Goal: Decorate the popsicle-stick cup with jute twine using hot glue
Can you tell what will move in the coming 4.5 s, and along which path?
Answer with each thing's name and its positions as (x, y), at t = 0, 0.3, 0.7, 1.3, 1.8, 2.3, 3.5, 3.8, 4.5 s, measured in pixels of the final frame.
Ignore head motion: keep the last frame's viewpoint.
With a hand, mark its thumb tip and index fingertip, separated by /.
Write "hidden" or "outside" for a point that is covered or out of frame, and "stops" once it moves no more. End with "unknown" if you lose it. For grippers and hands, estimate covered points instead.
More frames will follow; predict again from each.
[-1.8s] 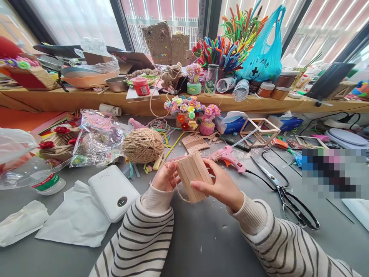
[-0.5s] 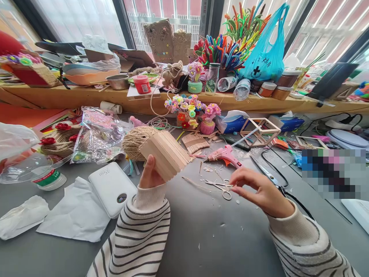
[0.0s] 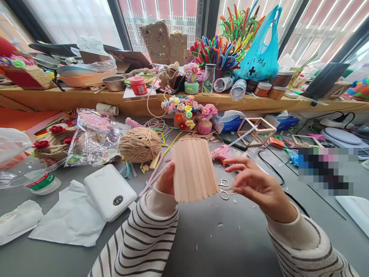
popsicle-stick cup: (193, 170) (139, 152) (135, 150) (141, 155) (140, 149) (183, 183) (192, 188) (191, 188) (193, 192)
length of jute twine: (226, 192) (210, 170) (227, 167) (242, 157) (245, 156) (256, 168) (190, 173) stops
left hand: (167, 158)/(190, 154) (113, 151)/(127, 128) (111, 147)/(124, 128) (116, 149)/(132, 137) (119, 144)/(134, 134) (179, 176)/(177, 165) (196, 183)/(188, 168) (186, 174)/(194, 165) (182, 173)/(194, 167)
right hand: (233, 186)/(234, 187) (241, 180)/(238, 172) (293, 175)/(288, 175) (334, 160)/(338, 150) (340, 158)/(348, 154) outside (201, 171)/(205, 165) stops

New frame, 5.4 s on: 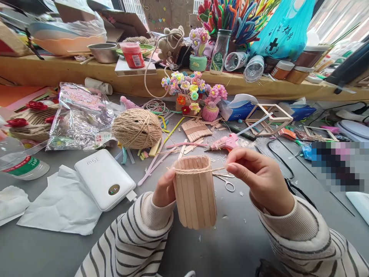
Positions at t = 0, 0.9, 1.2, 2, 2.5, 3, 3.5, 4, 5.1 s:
popsicle-stick cup: (195, 192) (196, 198) (197, 193) (197, 183) (200, 180) (202, 183) (204, 183) (204, 185) (201, 190)
length of jute twine: (199, 172) (197, 179) (198, 185) (199, 167) (202, 163) (201, 166) (201, 166) (201, 168) (200, 174)
left hand: (174, 166)/(200, 160) (174, 173)/(201, 163) (177, 182)/(196, 160) (188, 169)/(194, 156) (194, 161)/(197, 154) (199, 164)/(204, 157) (195, 165)/(204, 156) (191, 165)/(201, 158) (181, 172)/(202, 159)
right hand: (224, 163)/(229, 169) (221, 170)/(226, 175) (223, 170)/(227, 172) (205, 183)/(213, 181) (213, 165)/(214, 165) (206, 164)/(203, 166) (206, 162)/(204, 165) (209, 165)/(205, 166) (215, 171)/(215, 168)

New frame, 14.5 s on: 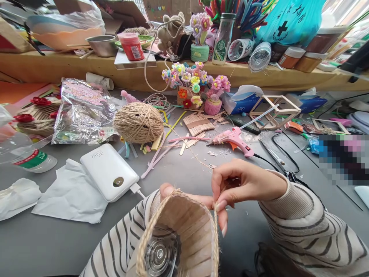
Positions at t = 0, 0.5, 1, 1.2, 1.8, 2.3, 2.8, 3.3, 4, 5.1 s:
popsicle-stick cup: hidden hidden hidden (177, 199) (199, 155) (195, 153) stops
length of jute twine: (214, 227) (212, 214) (179, 191) (183, 159) (199, 135) (195, 140) (194, 138) (196, 136) (196, 140) (195, 147)
right hand: (215, 209)/(219, 204) (208, 194)/(213, 191) (202, 170)/(207, 169) (206, 149)/(204, 148) (203, 157)/(208, 121) (202, 156)/(204, 126) (205, 155)/(200, 133) (204, 154)/(214, 123) (204, 160)/(210, 130) (207, 167)/(210, 142)

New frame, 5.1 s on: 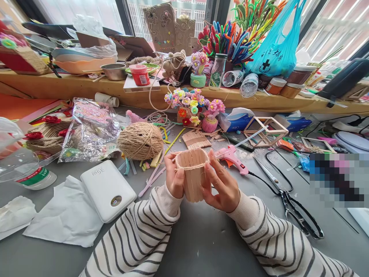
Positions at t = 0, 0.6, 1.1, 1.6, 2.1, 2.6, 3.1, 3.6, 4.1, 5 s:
popsicle-stick cup: (193, 175) (194, 174) (194, 175) (192, 175) (201, 181) (206, 190) (212, 194) (205, 182) (202, 180) (202, 180)
length of jute twine: (193, 167) (194, 166) (194, 168) (194, 184) (198, 203) (185, 190) (192, 186) (204, 202) (203, 172) (202, 167)
left hand: (179, 169)/(178, 156) (181, 168)/(179, 156) (181, 172)/(179, 156) (186, 192)/(174, 160) (204, 212)/(182, 171) unknown
right hand: (204, 186)/(207, 165) (201, 192)/(204, 165) (203, 191)/(205, 167) (208, 212)/(210, 179) (215, 212)/(223, 157) (219, 221)/(221, 160) (209, 168)/(204, 170) (235, 148)/(232, 160) (206, 175)/(203, 156) (209, 167)/(210, 172)

